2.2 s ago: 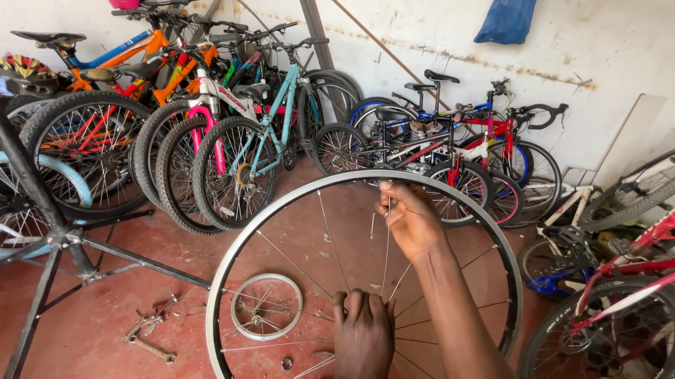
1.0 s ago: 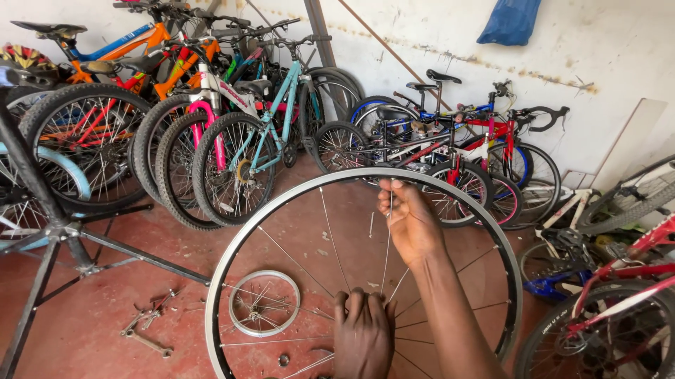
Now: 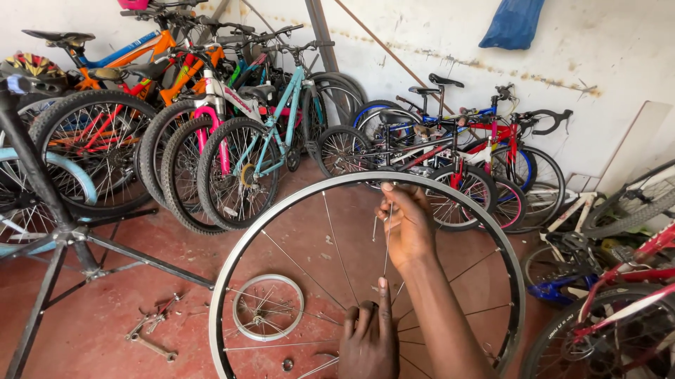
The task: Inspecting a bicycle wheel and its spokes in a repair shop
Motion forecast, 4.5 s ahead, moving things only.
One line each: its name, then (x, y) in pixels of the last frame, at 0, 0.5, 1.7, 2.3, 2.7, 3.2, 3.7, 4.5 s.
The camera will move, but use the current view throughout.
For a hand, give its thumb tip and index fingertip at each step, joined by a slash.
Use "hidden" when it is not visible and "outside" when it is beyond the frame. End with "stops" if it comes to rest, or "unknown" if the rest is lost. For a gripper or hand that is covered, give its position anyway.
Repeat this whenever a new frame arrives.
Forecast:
left hand: (389, 313)/(380, 283) (308, 204)/(300, 175) (399, 233)/(397, 217) (377, 307)/(377, 301) (378, 320)/(383, 282) (383, 311)/(384, 281) (379, 312)/(381, 282) (376, 314)/(381, 285)
right hand: (384, 188)/(398, 192) (401, 189)/(402, 188) (409, 196)/(411, 190) (412, 193)/(404, 188) (411, 198)/(416, 194) (417, 196)/(408, 192) (420, 195)/(403, 189) (419, 197)/(415, 193)

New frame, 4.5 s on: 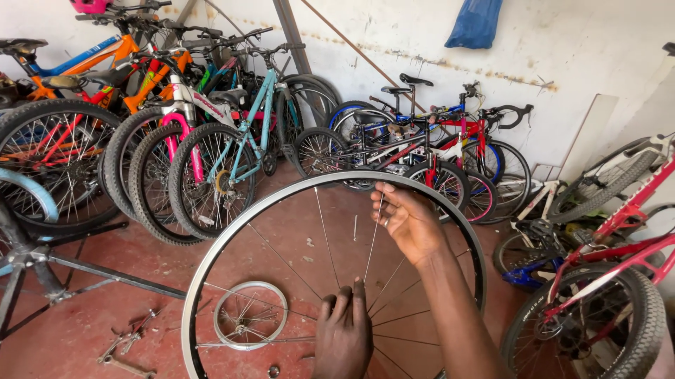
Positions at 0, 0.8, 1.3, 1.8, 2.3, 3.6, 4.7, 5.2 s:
large silver-rimmed bicycle wheel with black hub: (335, 315) (338, 315) (337, 315) (337, 317) (339, 317) (327, 328) (350, 334) (342, 336)
left hand: (354, 308)/(357, 279) (356, 310)/(359, 281) (352, 308)/(357, 282) (354, 310)/(358, 284) (355, 310)/(359, 286) (350, 182)/(365, 167) (376, 272)/(363, 251) (357, 318)/(361, 307)
right hand: (388, 192)/(384, 188) (388, 190)/(386, 189) (386, 191)/(374, 191) (391, 192)/(384, 192) (388, 194)/(389, 191) (393, 229)/(386, 231) (378, 196)/(371, 192) (371, 200)/(363, 196)

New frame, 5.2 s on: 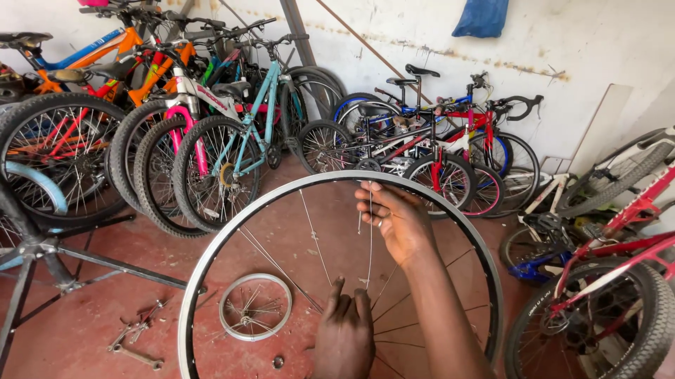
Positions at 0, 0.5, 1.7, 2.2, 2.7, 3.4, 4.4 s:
left hand: (358, 307)/(362, 296) (356, 303)/(358, 268) (357, 304)/(362, 266) (353, 305)/(363, 266) (355, 307)/(363, 266) (355, 307)/(361, 266) (351, 300)/(348, 270)

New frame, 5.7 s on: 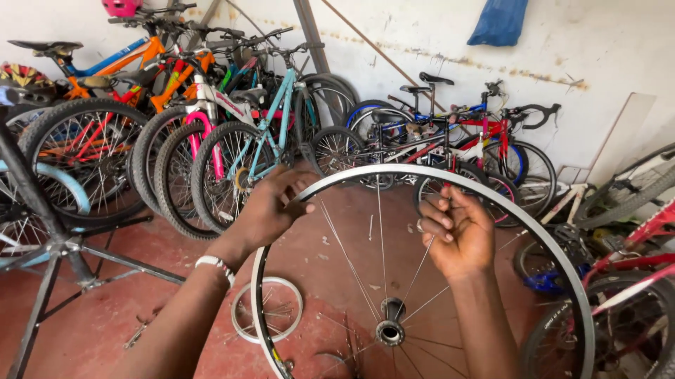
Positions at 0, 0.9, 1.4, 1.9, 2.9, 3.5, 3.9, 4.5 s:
large silver-rimmed bicycle wheel with black hub: (406, 316) (361, 319) (364, 316) (361, 313) (367, 319) (364, 317) (363, 318) (361, 324)
left hand: (311, 206)/(316, 176) (356, 181)/(363, 172) (355, 183)/(352, 171) (362, 222)/(345, 182) (343, 186)/(359, 173) (332, 190)/(327, 181) (364, 289)/(379, 286) (365, 290)/(381, 293)
right hand: (455, 191)/(445, 191) (358, 275)/(359, 279) (370, 286)/(376, 281) (361, 274)/(372, 291) (378, 211)/(370, 201) (363, 198)/(358, 198) (360, 200)/(354, 203) (362, 192)/(347, 191)

